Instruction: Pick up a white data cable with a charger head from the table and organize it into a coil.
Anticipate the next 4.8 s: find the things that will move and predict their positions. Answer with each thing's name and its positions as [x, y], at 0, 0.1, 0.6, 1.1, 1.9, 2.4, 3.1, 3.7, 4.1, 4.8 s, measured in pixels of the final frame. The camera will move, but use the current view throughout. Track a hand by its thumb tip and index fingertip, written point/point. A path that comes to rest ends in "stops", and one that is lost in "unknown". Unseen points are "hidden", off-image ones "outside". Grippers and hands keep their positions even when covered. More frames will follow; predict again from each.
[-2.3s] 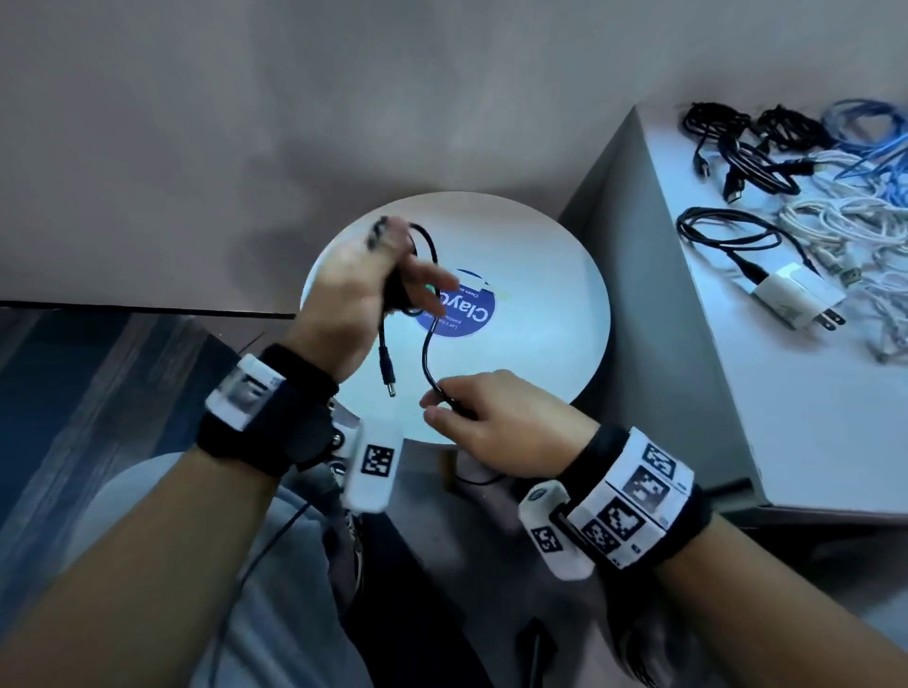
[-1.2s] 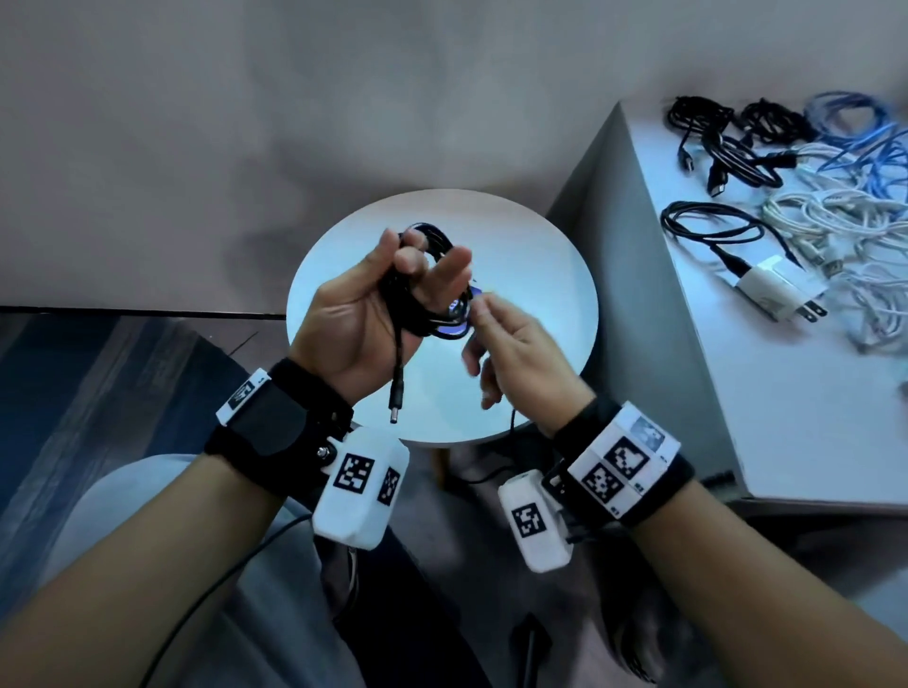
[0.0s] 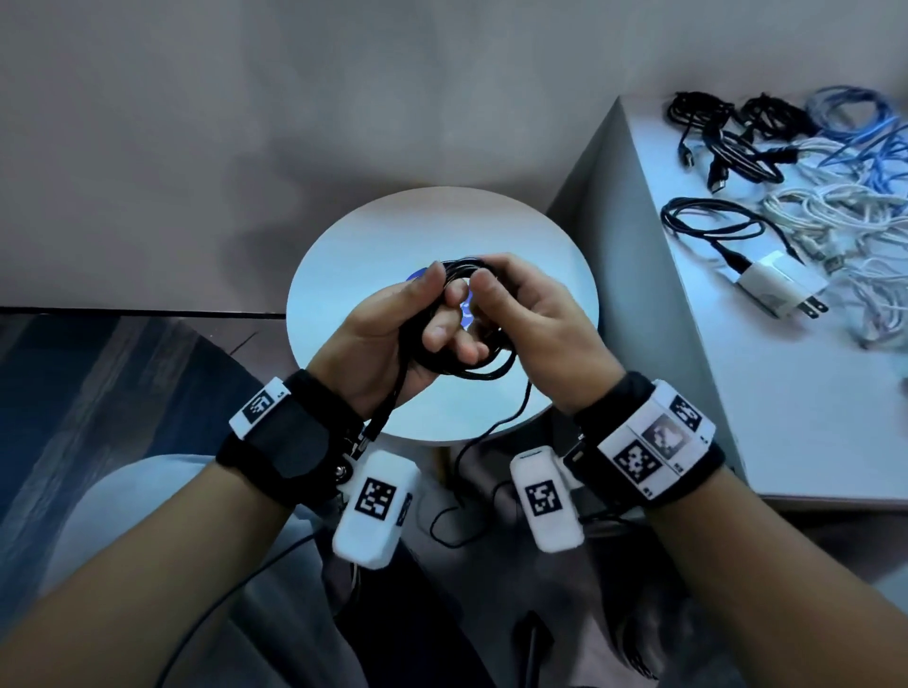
black cable with barrel connectors: [463, 319] [467, 316] [476, 334] [463, 320] [413, 260] [438, 279] [480, 339] [482, 351] [479, 339] [411, 282]
left hand: [437, 267]/[461, 307] [441, 268]/[470, 300] [450, 253]/[451, 325] [442, 244]/[485, 302] [365, 208]/[403, 223] [455, 280]/[467, 287] [470, 274]/[476, 357] [459, 269]/[480, 352] [434, 253]/[463, 334] [434, 247]/[442, 271]
right hand: [470, 274]/[454, 278] [483, 268]/[457, 264] [456, 299]/[469, 265] [467, 268]/[470, 290] [477, 306]/[463, 333] [503, 334]/[492, 348] [482, 295]/[499, 276] [456, 304]/[452, 319] [476, 264]/[462, 300] [457, 386]/[442, 381]

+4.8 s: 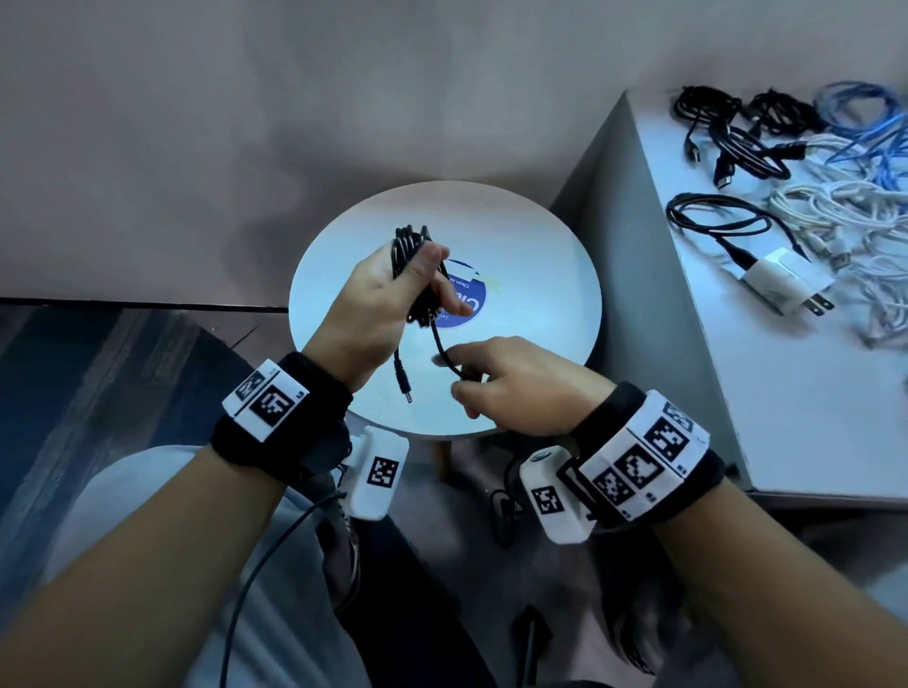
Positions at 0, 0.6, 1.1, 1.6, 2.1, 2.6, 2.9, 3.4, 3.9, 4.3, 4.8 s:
black cable with barrel connectors: [414, 275] [445, 287] [462, 322] [380, 248] [449, 290] [476, 349] [436, 279] [431, 266] [474, 331] [466, 315] [448, 319]
left hand: [438, 240]/[445, 265] [464, 285]/[444, 328] [463, 293]/[453, 321] [341, 187]/[392, 203] [474, 289]/[452, 337] [482, 308]/[487, 369] [392, 212]/[454, 269] [468, 287]/[445, 290] [480, 287]/[486, 344] [450, 249]/[453, 310] [442, 254]/[450, 318]
right hand: [459, 380]/[444, 375] [447, 342]/[464, 355] [492, 261]/[504, 287] [434, 350]/[411, 337] [499, 330]/[472, 322] [494, 263]/[495, 269] [484, 285]/[473, 313] [443, 360]/[426, 370] [487, 262]/[506, 281] [498, 250]/[501, 281] [500, 251]/[486, 281]

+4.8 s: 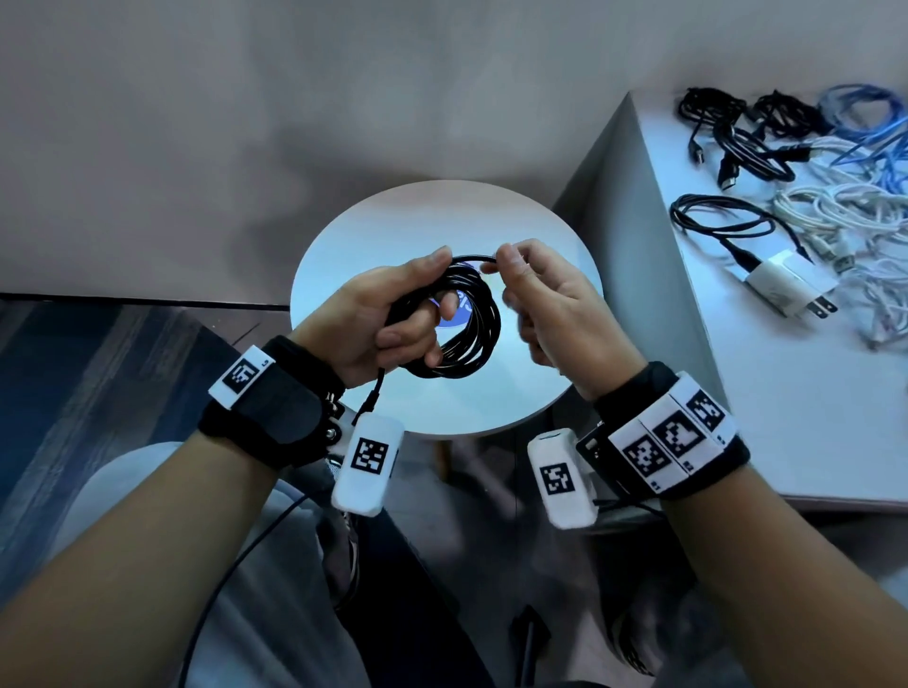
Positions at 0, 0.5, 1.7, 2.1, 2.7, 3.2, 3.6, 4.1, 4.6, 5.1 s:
black cable with barrel connectors: [451, 318] [466, 367] [503, 321] [486, 324] [474, 339] [473, 346] [499, 327] [500, 325] [463, 282] [453, 276]
left hand: [446, 252]/[453, 317] [485, 294]/[460, 346] [483, 318]/[469, 326] [497, 327]/[482, 314] [466, 301]/[472, 317] [462, 328]/[475, 345] [490, 304]/[496, 292] [490, 288]/[475, 299] [430, 240]/[430, 260] [420, 235]/[416, 257]
right hand: [504, 250]/[489, 281] [451, 328]/[447, 317] [512, 263]/[492, 268] [503, 264]/[473, 268] [469, 279]/[446, 269] [465, 286]/[441, 279] [506, 264]/[478, 270] [530, 284]/[488, 275] [514, 309]/[488, 297] [511, 293]/[497, 293]

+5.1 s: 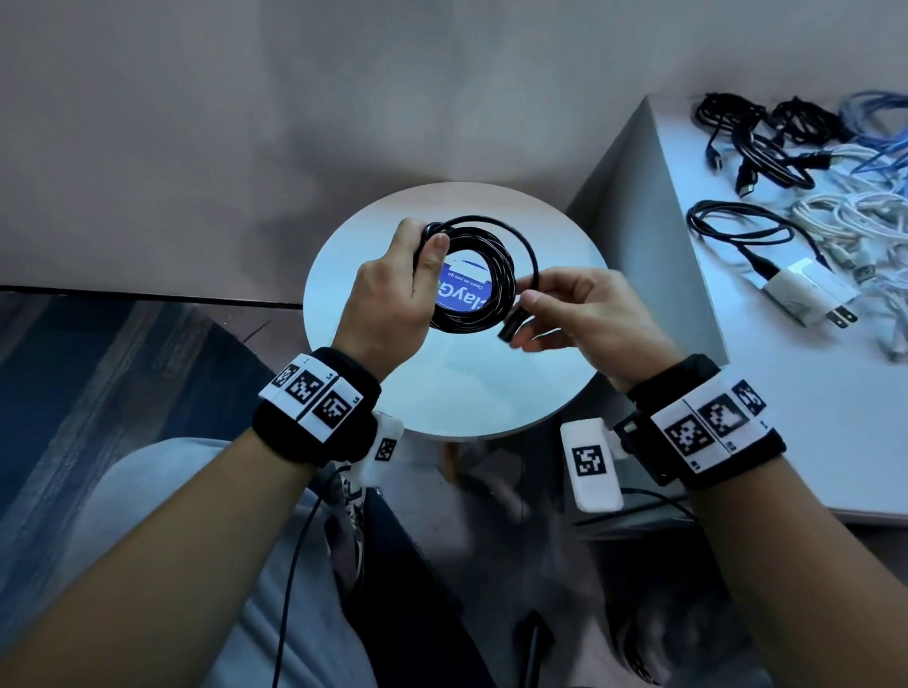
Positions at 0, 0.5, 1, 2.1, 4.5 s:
black cable with barrel connectors: [468, 278] [494, 296] [483, 294] [476, 301] [873, 222]
left hand: [437, 237]/[432, 259] [469, 258]/[459, 270] [475, 262]/[452, 267] [435, 209]/[467, 264] unknown
right hand: [526, 296]/[512, 296] [535, 261]/[477, 292] [502, 326]/[481, 306] [524, 281]/[502, 296] unknown

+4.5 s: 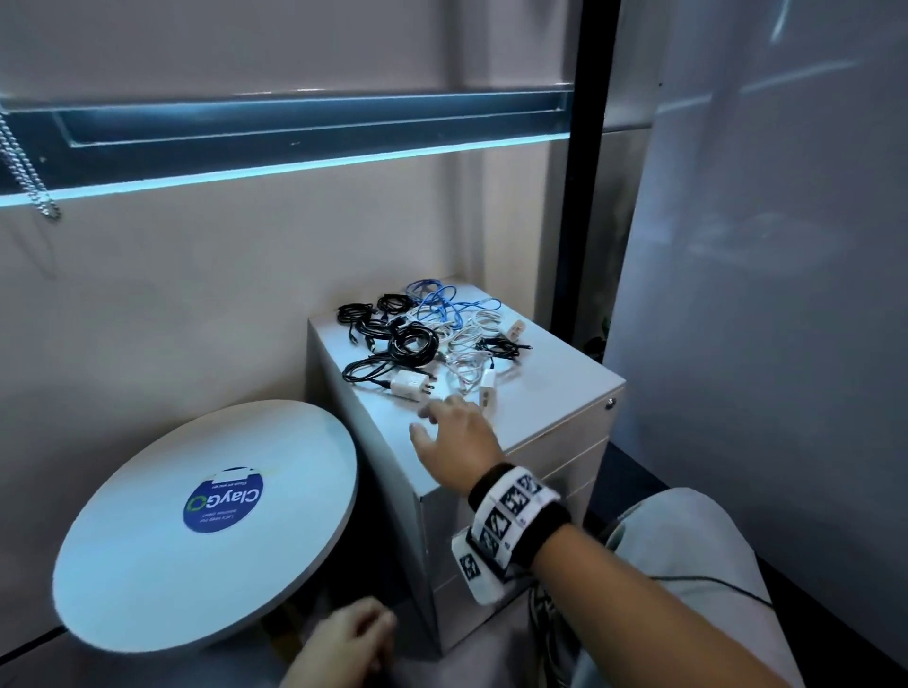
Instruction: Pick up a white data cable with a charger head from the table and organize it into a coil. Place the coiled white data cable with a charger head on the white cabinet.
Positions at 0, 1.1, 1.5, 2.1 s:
white cabinet drawer: [546, 448] [549, 463] [575, 495] [673, 655]

